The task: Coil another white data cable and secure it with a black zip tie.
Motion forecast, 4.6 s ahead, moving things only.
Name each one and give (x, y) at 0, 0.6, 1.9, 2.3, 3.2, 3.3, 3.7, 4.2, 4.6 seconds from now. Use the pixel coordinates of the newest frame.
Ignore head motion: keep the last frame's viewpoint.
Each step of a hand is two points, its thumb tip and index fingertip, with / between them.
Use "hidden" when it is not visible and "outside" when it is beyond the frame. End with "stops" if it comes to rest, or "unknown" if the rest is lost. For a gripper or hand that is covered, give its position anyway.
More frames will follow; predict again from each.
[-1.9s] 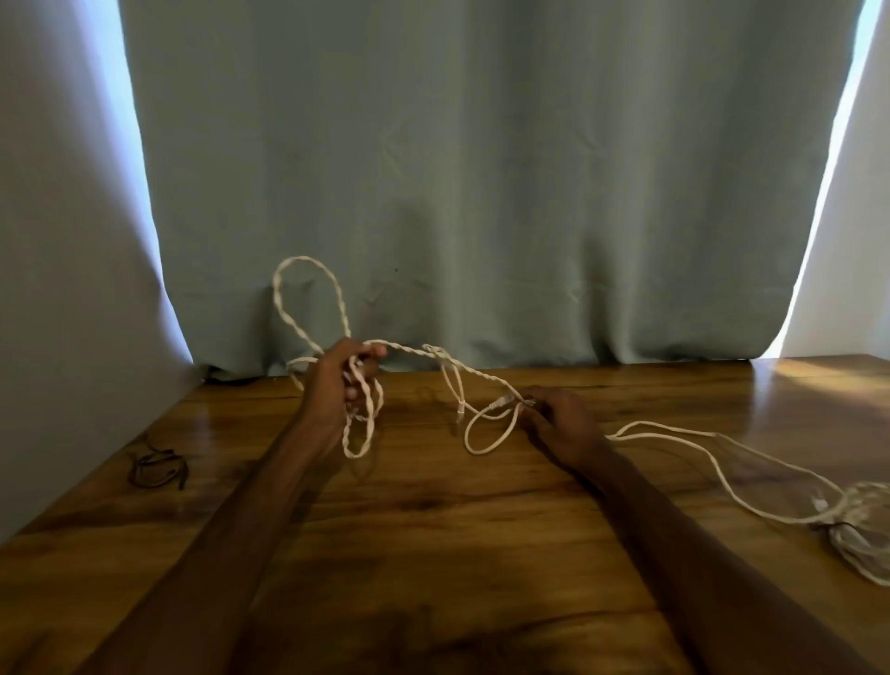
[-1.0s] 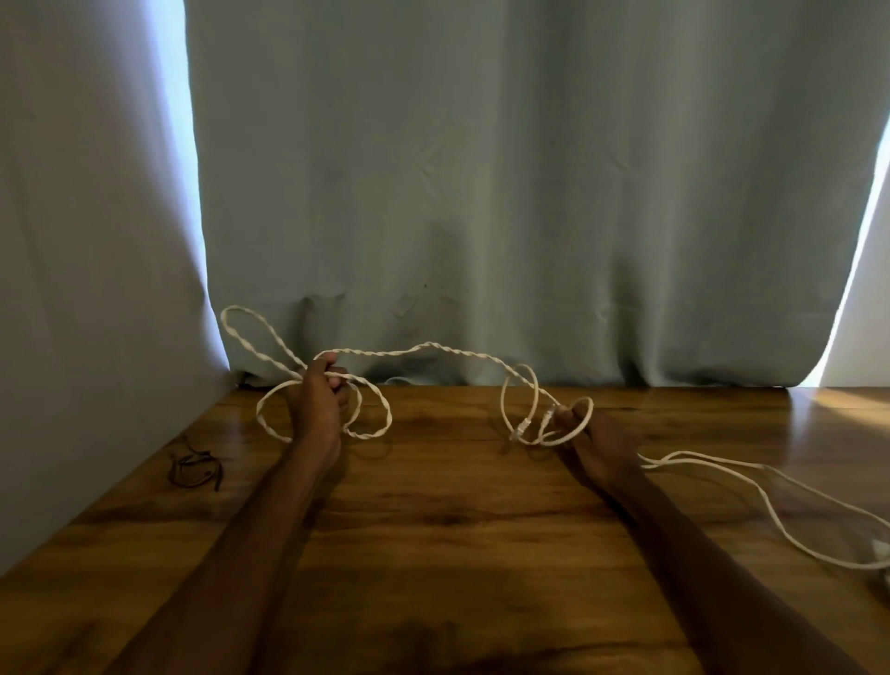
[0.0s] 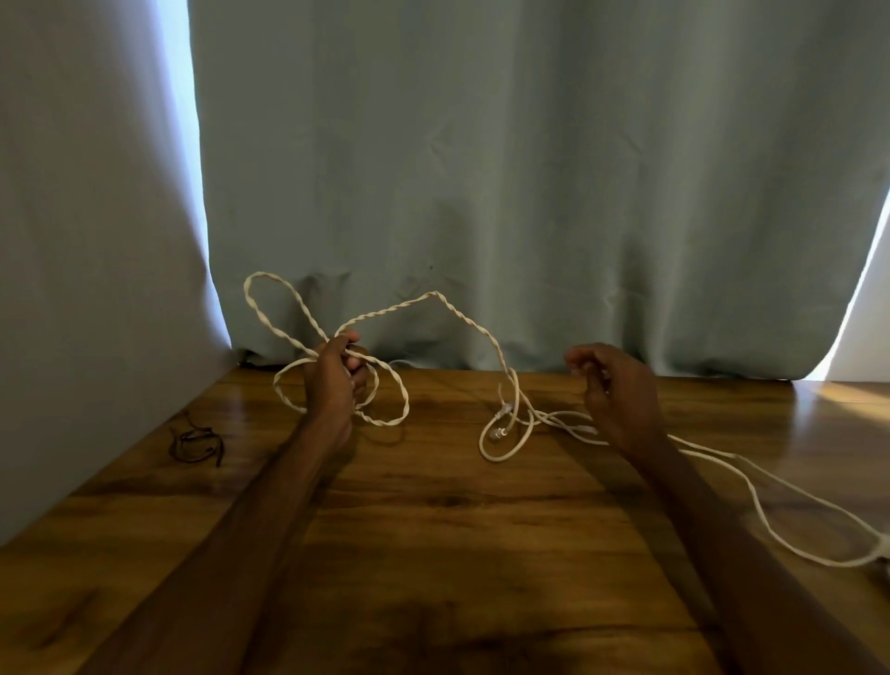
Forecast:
twisted white data cable: (350, 351) (371, 359) (387, 367) (389, 370) (398, 373) (400, 373) (398, 375) (404, 381) (404, 380)
smooth white data cable: (598, 437) (623, 433) (616, 433) (608, 434) (605, 423) (607, 424) (604, 424) (597, 434) (618, 435)
left hand: (347, 337)/(360, 341) (364, 345)/(380, 349) (384, 358)/(401, 361) (388, 359)/(404, 363) (397, 364)/(413, 368) (399, 365)/(415, 370) (400, 365)/(415, 372) (411, 373)/(424, 391) (412, 371)/(427, 390)
right hand: (590, 366)/(573, 354) (595, 436)/(584, 428) (575, 451)/(566, 421) (561, 433)/(562, 431) (563, 423)/(558, 408) (567, 421)/(561, 406) (577, 410)/(580, 385) (574, 416)/(566, 374) (520, 421)/(501, 406)

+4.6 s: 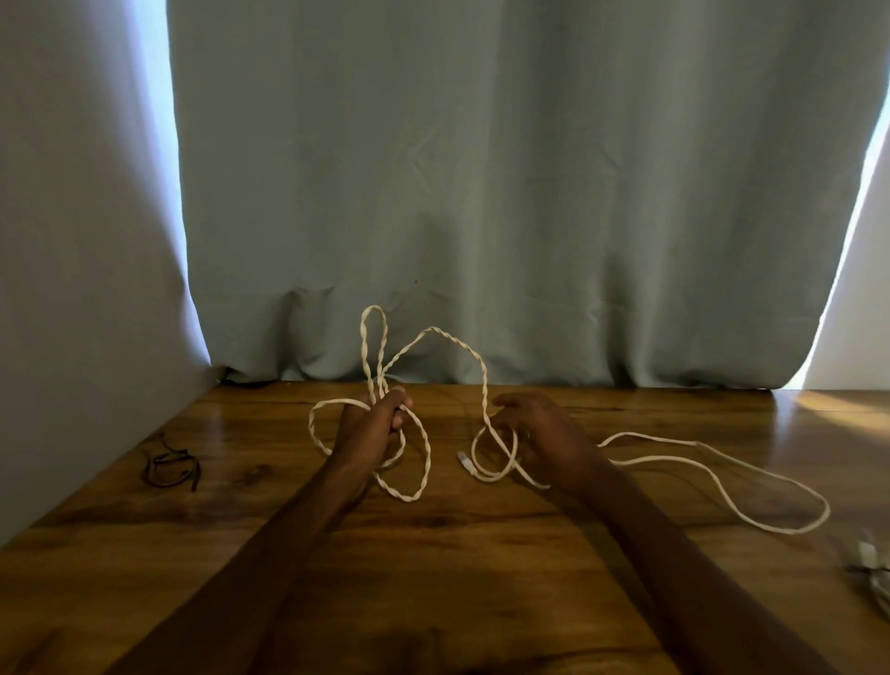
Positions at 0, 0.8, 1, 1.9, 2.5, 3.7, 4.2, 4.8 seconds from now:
twisted white data cable: (389, 397) (341, 380) (329, 374) (396, 400) (410, 410) (450, 450) (459, 460) (464, 496)
smooth white data cable: (605, 448) (623, 436) (624, 452) (669, 462) (700, 445) stops
left hand: (397, 387)/(412, 406) (338, 367)/(347, 380) (324, 358)/(333, 368) (386, 380)/(403, 397) (408, 390)/(425, 411) (425, 402)/(436, 427) (341, 356)/(372, 385) (412, 390)/(389, 426)
right hand: (507, 436)/(488, 421) (583, 392)/(579, 387) (569, 445)/(584, 393) (628, 444)/(628, 438) (567, 482)/(556, 444) (527, 388)/(525, 371) (538, 463)/(544, 366) (425, 416)/(431, 373)

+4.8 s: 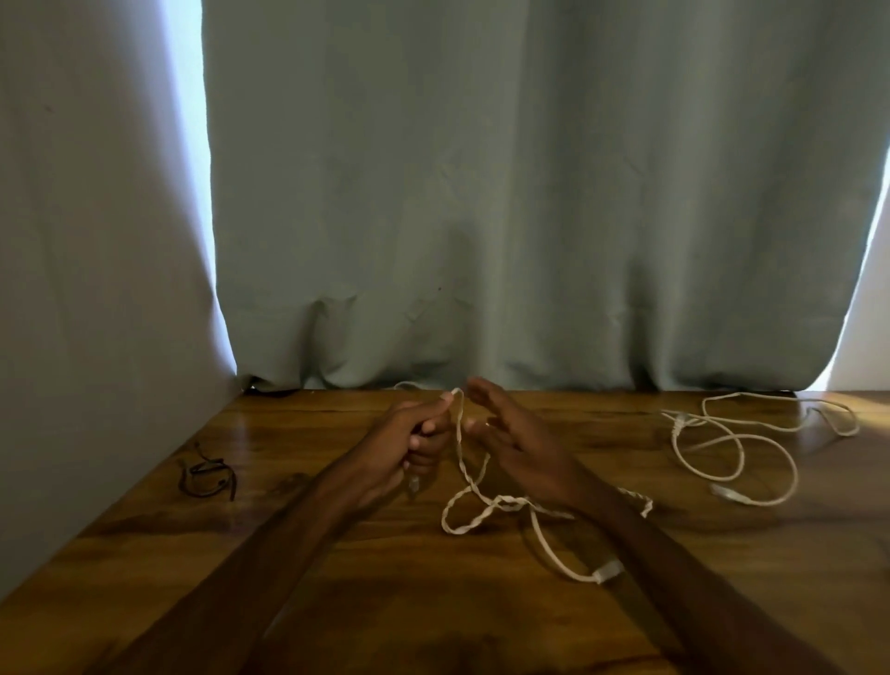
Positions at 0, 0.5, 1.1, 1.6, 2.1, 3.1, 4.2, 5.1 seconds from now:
twisted white data cable: (508, 501) (556, 513) (583, 514) (578, 526) (553, 525) (540, 560) (519, 542) (526, 529)
left hand: (450, 395)/(430, 432) (450, 401)/(442, 427) (464, 411)/(482, 384) (441, 417)/(451, 379) (435, 421)/(447, 398) (487, 395)/(507, 390) (433, 407)/(427, 391) (497, 388)/(535, 408)
right hand: (464, 422)/(466, 379) (460, 398)/(446, 411) (448, 451)/(442, 467) (441, 461)/(449, 483) (479, 456)/(466, 481) (470, 455)/(469, 478) (456, 473)/(451, 490) (499, 422)/(492, 440)

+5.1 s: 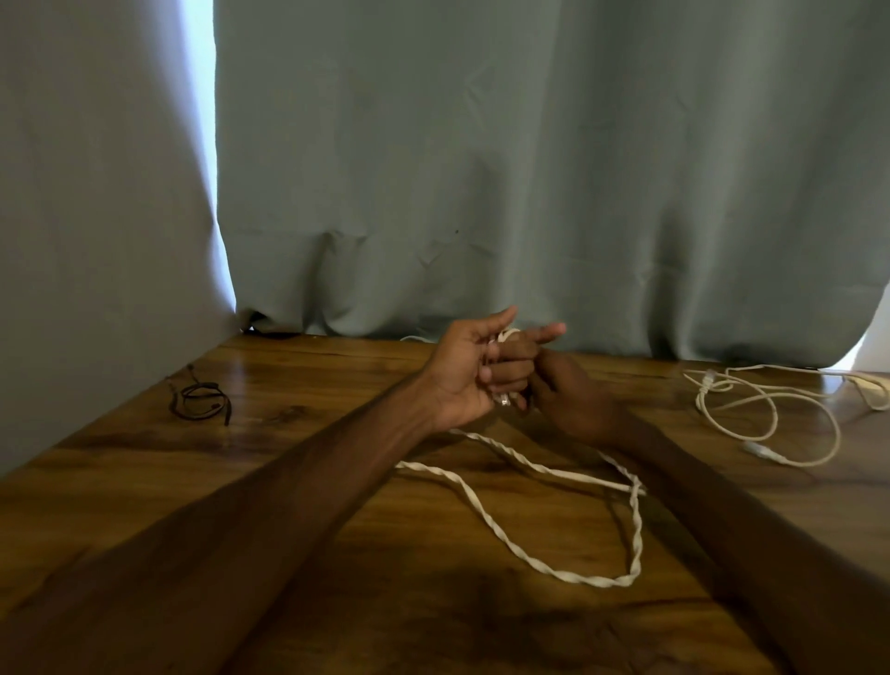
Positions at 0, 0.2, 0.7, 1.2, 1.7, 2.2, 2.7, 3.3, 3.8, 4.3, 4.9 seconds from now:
twisted white data cable: (545, 473) (531, 469) (500, 478) (548, 488) (548, 479) (534, 462) (540, 460) (559, 450) (563, 431) (503, 367) (512, 395)
left hand: (523, 319)/(565, 339) (506, 321)/(534, 325) (467, 334)/(489, 338) (498, 326)/(504, 377) (527, 324)/(534, 353) (491, 322)/(511, 314) (483, 337)/(499, 334) (472, 339)/(462, 365) (520, 352)/(506, 386) (434, 297)/(437, 318) (504, 333)/(501, 378)
right hand: (519, 363)/(510, 383) (489, 397)/(491, 396) (481, 398)/(491, 427) (504, 352)/(497, 365) (531, 353)/(511, 348) (474, 387)/(475, 406) (465, 391)/(466, 421) (483, 381)/(474, 393) (522, 343)/(521, 370) (519, 403)/(520, 417) (517, 359)/(514, 373)

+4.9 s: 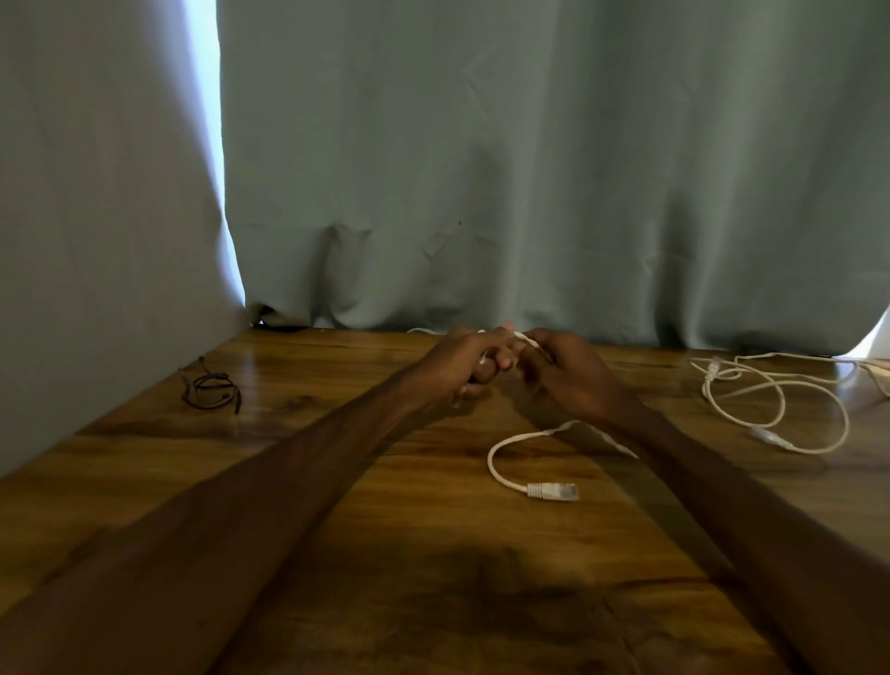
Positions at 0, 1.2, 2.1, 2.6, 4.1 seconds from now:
twisted white data cable: (515, 383) (451, 356) (494, 361) (483, 336) (494, 352)
left hand: (506, 322)/(503, 366) (453, 328)/(467, 326) (540, 338)/(546, 369) (495, 290)/(527, 306) (513, 306)/(521, 355)
right hand: (519, 347)/(517, 360) (469, 392)/(470, 416) (517, 343)/(525, 382) (467, 394)/(476, 412) (519, 317)/(514, 333)

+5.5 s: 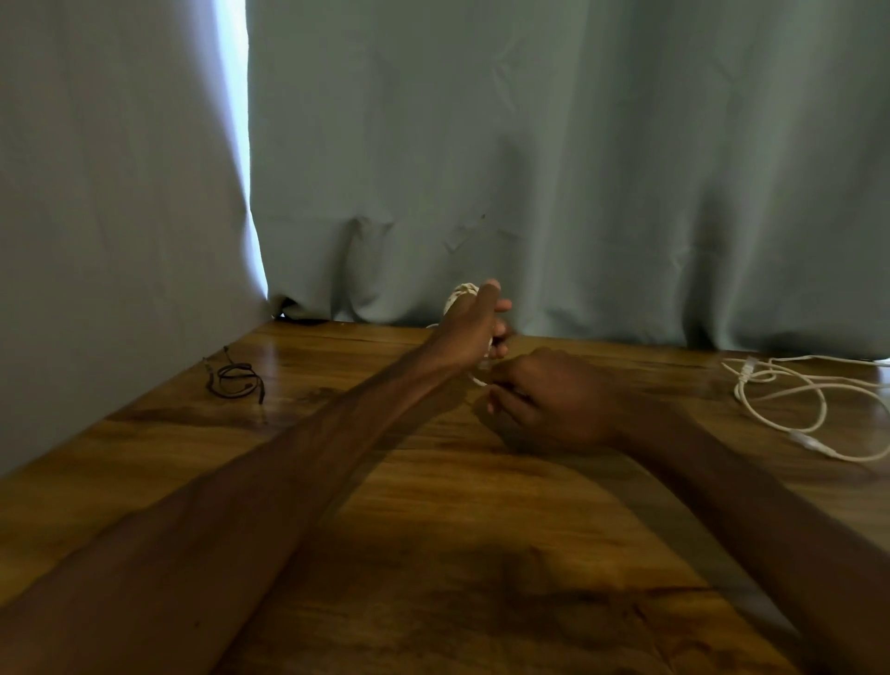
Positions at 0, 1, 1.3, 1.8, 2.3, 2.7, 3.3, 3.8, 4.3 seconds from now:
twisted white data cable: (469, 313) (508, 357) (512, 365) (529, 364) (535, 361) (548, 348) (325, 278) (249, 279) (268, 302)
black zip tie: (242, 377) (242, 377) (242, 377) (242, 377) (242, 377) (242, 377) (242, 377) (237, 377) (314, 371)
black zip tie: (229, 385) (229, 385) (229, 385) (229, 385) (229, 385) (229, 385) (229, 385) (229, 385) (297, 396)
left hand: (488, 283)/(505, 312) (522, 290)/(534, 368) (541, 286)/(553, 361) (493, 276)/(524, 329) (520, 291)/(538, 344) (552, 296)/(554, 335) (311, 242)/(312, 264) (226, 245)/(228, 280) (248, 266)/(257, 299)
right hand: (488, 392)/(499, 410) (507, 340)/(520, 292) (525, 315)/(515, 318) (517, 314)/(520, 325) (535, 301)/(544, 347) (567, 290)/(560, 336) (300, 400)/(309, 377) (272, 385)/(264, 393) (348, 381)/(346, 387)

